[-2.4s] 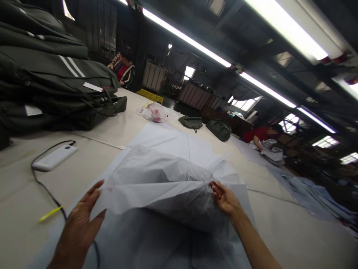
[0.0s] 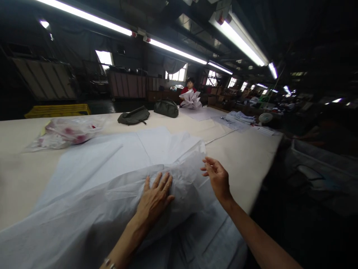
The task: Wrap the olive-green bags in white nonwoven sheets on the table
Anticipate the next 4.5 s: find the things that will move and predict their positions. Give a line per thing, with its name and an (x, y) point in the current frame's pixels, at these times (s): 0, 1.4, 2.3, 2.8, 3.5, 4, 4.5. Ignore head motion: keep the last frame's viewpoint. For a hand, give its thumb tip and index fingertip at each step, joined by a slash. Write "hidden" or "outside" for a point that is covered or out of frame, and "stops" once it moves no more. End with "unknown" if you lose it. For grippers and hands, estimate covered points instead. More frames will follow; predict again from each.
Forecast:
olive-green bag wrapped in white nonwoven sheet: (148, 205) (172, 192) (166, 199) (160, 204) (157, 206) (167, 195) (175, 187)
right hand: (204, 164)/(206, 159) (219, 160)/(215, 162) (223, 171)/(224, 174) (224, 171)/(228, 174) (175, 177)/(174, 170) unknown

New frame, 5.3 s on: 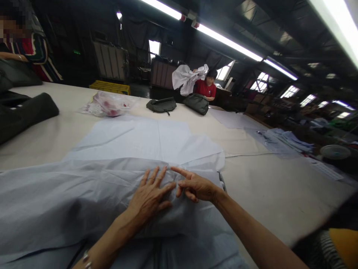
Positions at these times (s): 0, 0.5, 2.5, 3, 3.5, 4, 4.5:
olive-green bag wrapped in white nonwoven sheet: (145, 203) (150, 198) (154, 197) (150, 201) (144, 205) (127, 208) (119, 212)

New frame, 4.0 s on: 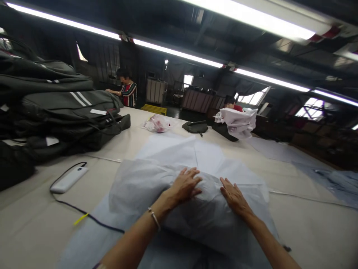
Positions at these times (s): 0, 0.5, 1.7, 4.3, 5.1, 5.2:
olive-green bag wrapped in white nonwoven sheet: (187, 202) (187, 201) (174, 191) (197, 203) (176, 194) (176, 194)
left hand: (199, 193)/(201, 181) (167, 174)/(164, 172) (140, 157)/(134, 157) (186, 192)/(185, 183) (191, 196)/(186, 184) (192, 196)/(186, 183)
right hand: (221, 188)/(220, 179) (220, 183)/(220, 175) (184, 174)/(186, 178) unknown

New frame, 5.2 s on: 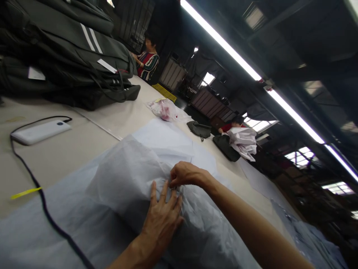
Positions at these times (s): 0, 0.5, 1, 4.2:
olive-green bag wrapped in white nonwoven sheet: (168, 205) (166, 204) (165, 201) outside
left hand: (186, 217)/(182, 197) (181, 213)/(182, 197) (184, 213)/(182, 197) (154, 238)/(162, 218)
right hand: (173, 187)/(175, 185) (172, 180)/(175, 167) (162, 168)/(161, 159) outside/(284, 258)

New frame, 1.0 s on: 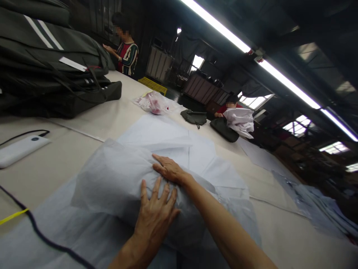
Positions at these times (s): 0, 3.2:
olive-green bag wrapped in white nonwoven sheet: (159, 198) (331, 253)
left hand: (180, 207)/(177, 191) (160, 231)/(165, 211)
right hand: (152, 166)/(152, 156) (275, 241)/(284, 227)

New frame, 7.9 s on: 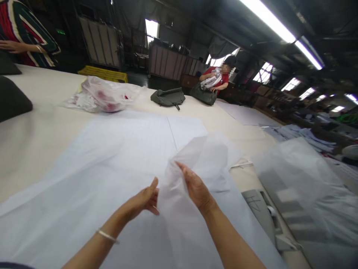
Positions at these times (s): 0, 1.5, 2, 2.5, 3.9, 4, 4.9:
white nonwoven sheet: (193, 191) (242, 241) (247, 248) (222, 215) (170, 169) (168, 168) (151, 166)
left hand: (158, 182)/(161, 191) (203, 176)/(212, 180) (200, 183)/(192, 169) (182, 202)/(182, 192) (158, 165)/(159, 168) (156, 163)/(155, 167) (156, 171)/(157, 171)

